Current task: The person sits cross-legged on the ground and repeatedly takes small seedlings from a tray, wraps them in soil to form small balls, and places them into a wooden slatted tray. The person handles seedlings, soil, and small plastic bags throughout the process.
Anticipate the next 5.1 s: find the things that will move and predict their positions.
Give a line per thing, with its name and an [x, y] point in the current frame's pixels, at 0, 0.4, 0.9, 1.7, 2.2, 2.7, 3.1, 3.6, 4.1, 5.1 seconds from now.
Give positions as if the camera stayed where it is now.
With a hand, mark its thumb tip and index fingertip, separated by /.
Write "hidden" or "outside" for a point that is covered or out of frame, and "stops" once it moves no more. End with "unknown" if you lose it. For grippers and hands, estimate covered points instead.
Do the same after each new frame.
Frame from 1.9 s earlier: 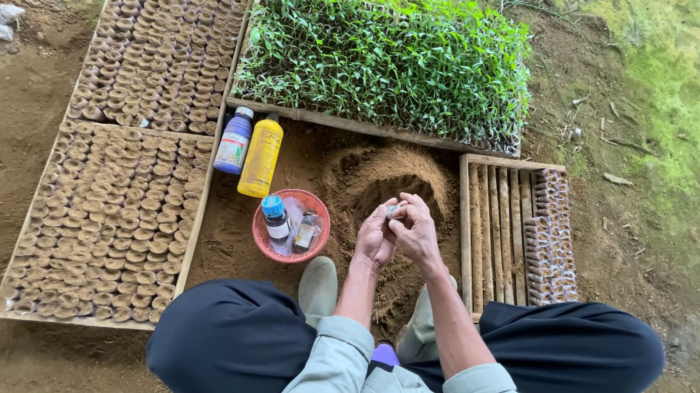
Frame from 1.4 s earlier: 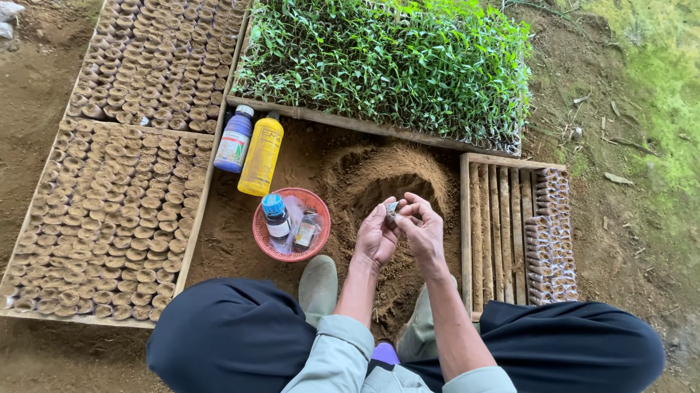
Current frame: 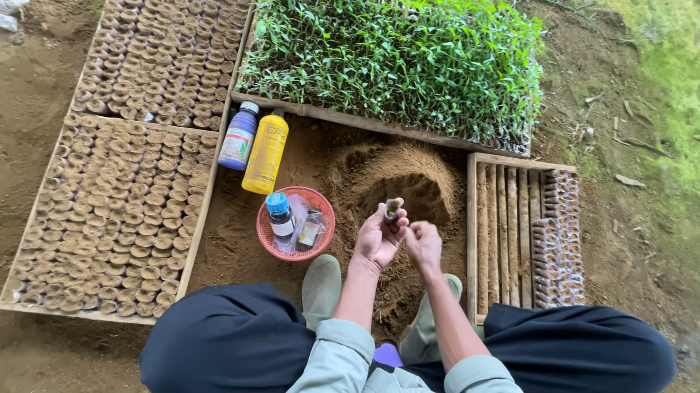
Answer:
small soil-filled plastic bag: [392, 211] [381, 213] [383, 213] [390, 211] [392, 210] [387, 211] [393, 213] [396, 211] [395, 210] [378, 202]
left hand: [379, 203]/[397, 200] [366, 204]/[383, 201] [368, 204]/[384, 200] [378, 205]/[390, 201] [381, 205]/[392, 202] [376, 205]/[387, 202] [383, 204]/[398, 203] [384, 203]/[396, 197] [378, 202]/[396, 198] [361, 195]/[376, 190]
right hand: [404, 229]/[407, 230] [383, 226]/[391, 203] [382, 226]/[382, 228] [413, 212]/[401, 201] [408, 212]/[402, 207] [397, 218]/[397, 210] [393, 209]/[394, 204] [397, 207]/[404, 195] stops

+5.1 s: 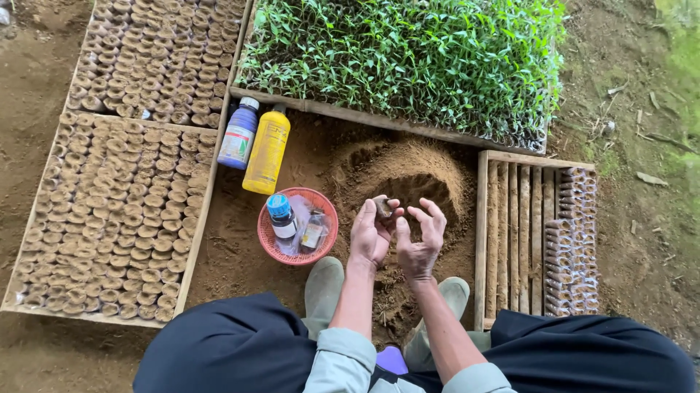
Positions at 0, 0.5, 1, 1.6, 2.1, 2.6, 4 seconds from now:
small soil-filled plastic bag: [383, 207] [390, 208] [397, 210] [395, 212] [396, 215] [395, 217] [382, 213]
left hand: [366, 201]/[381, 195] [375, 202]/[390, 198] [383, 204]/[395, 202] [383, 205]/[394, 202] [381, 205]/[392, 201] [383, 207]/[390, 203] [366, 205]/[378, 202]
right hand: [400, 216]/[408, 208] [386, 220]/[394, 217] [391, 219]/[397, 223] [386, 228]/[391, 221] [409, 215]/[407, 218] [405, 216]/[405, 221] [375, 246]/[368, 232]

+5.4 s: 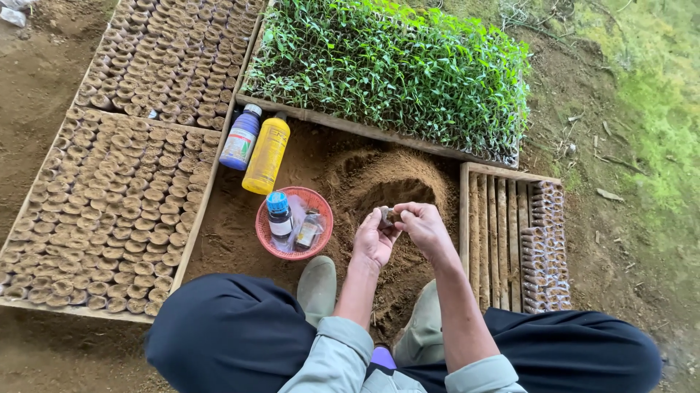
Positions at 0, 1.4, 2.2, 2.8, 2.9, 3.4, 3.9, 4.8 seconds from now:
small soil-filled plastic bag: [387, 216] [401, 215] [405, 216] [406, 216] [405, 216] [407, 216] [406, 218] [405, 223]
left hand: [374, 209]/[382, 209] [383, 202]/[405, 206] [389, 203]/[411, 205] [386, 202]/[414, 214] [386, 202]/[413, 214] [388, 202]/[416, 217] [384, 202]/[412, 218] [375, 202]/[410, 214]
right hand: [406, 214]/[396, 207] [422, 206]/[427, 202] [420, 216]/[431, 203] [415, 212]/[424, 201] [416, 212]/[424, 202] [418, 211]/[425, 203] [415, 209]/[420, 203] [434, 217]/[433, 220]

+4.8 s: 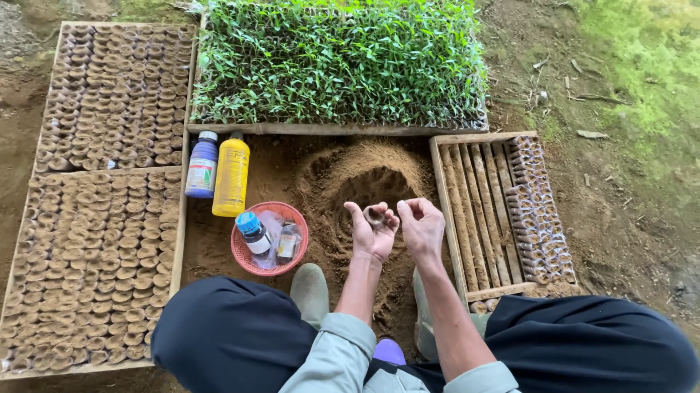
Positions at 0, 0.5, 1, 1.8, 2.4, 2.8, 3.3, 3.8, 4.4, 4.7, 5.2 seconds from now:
small soil-filled plastic bag: [375, 216] [380, 219] [378, 213] [350, 210] [360, 211] [362, 208] [368, 220] [413, 197] [469, 193] [475, 198] [491, 201]
left hand: [342, 202]/[378, 207] [346, 200]/[386, 200] [365, 204]/[376, 202] [336, 208]/[342, 198] [349, 208]/[354, 199] [351, 208]/[358, 201] [360, 203]/[369, 200] [400, 189]/[416, 191] [462, 185]/[467, 189] [471, 186]/[476, 192] [484, 196]/[484, 185]
right hand: [399, 205]/[399, 208] [389, 226]/[387, 231] [395, 211]/[392, 216] [375, 243]/[374, 241] [370, 208]/[360, 201] [363, 201]/[367, 193] [369, 204]/[371, 203] [490, 163]/[487, 137] [477, 184]/[475, 179] [483, 188]/[479, 188] [498, 199]/[496, 199]

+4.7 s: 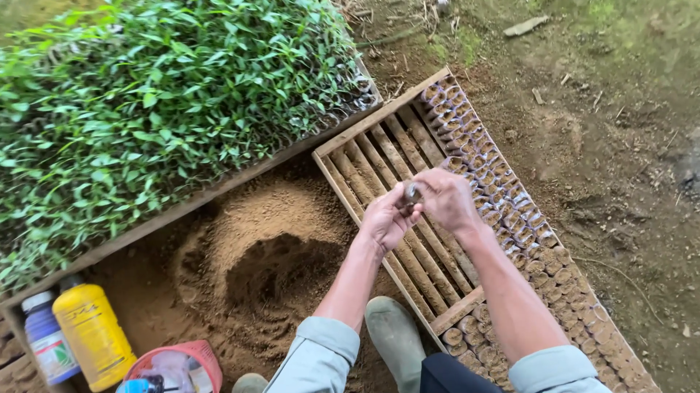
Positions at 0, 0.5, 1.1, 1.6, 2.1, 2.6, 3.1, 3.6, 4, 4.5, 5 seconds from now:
small soil-filled plastic bag: [410, 198] [442, 168] [436, 169] [435, 164] [435, 164] hidden hidden hidden hidden hidden hidden
small empty clear plastic bag: hidden hidden hidden hidden hidden hidden hidden hidden [151, 374] [209, 344] [223, 347]
left hand: [400, 183]/[408, 189] [424, 180]/[423, 161] [426, 188]/[433, 163] [395, 223]/[394, 208] [293, 316]/[301, 328] [281, 340]/[288, 342] [253, 332]/[259, 326] [233, 345]/[239, 341] [191, 353]/[213, 345] [203, 338]/[211, 335] [220, 337]/[226, 336]
right hand: [413, 182]/[410, 183] [449, 163]/[447, 164] [444, 164]/[442, 164] [409, 211]/[406, 214] [318, 311]/[318, 302] [222, 337]/[214, 324] [134, 355]/[139, 354] [190, 350]/[198, 350] [169, 388]/[161, 391] [226, 363]/[223, 366] [229, 365]/[228, 366]

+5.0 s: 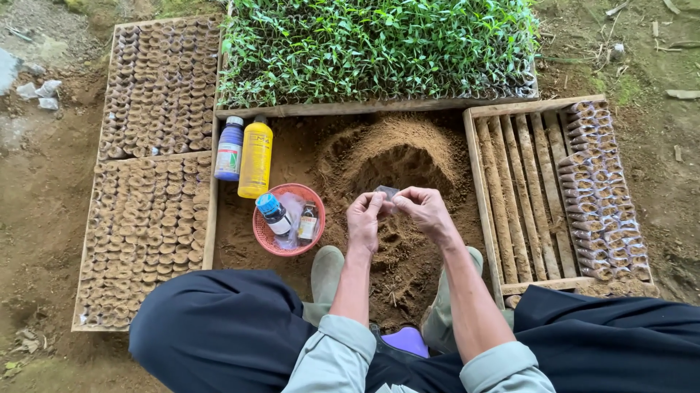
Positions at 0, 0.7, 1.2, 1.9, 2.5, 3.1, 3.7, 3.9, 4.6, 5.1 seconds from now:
small empty clear plastic bag: [386, 194] [395, 190] [400, 194] [400, 194] [394, 197] [395, 197] [391, 193] [392, 197] [376, 206] [375, 207]
left hand: [379, 192]/[383, 194] [390, 195]/[391, 190] [393, 198]/[397, 202] [397, 197]/[398, 201] [396, 197]/[397, 203] [396, 199]/[396, 205] [397, 195]/[387, 190] [390, 201]/[390, 202] [371, 206]/[374, 211] [371, 208]/[374, 207]
right hand: [393, 202]/[391, 202] [397, 192]/[396, 196] [403, 191]/[402, 198] [403, 193]/[402, 198] [405, 189]/[402, 196] [399, 196]/[400, 198] [394, 193]/[395, 196] [395, 197]/[395, 199] [389, 217]/[397, 209] [398, 230]/[397, 227]

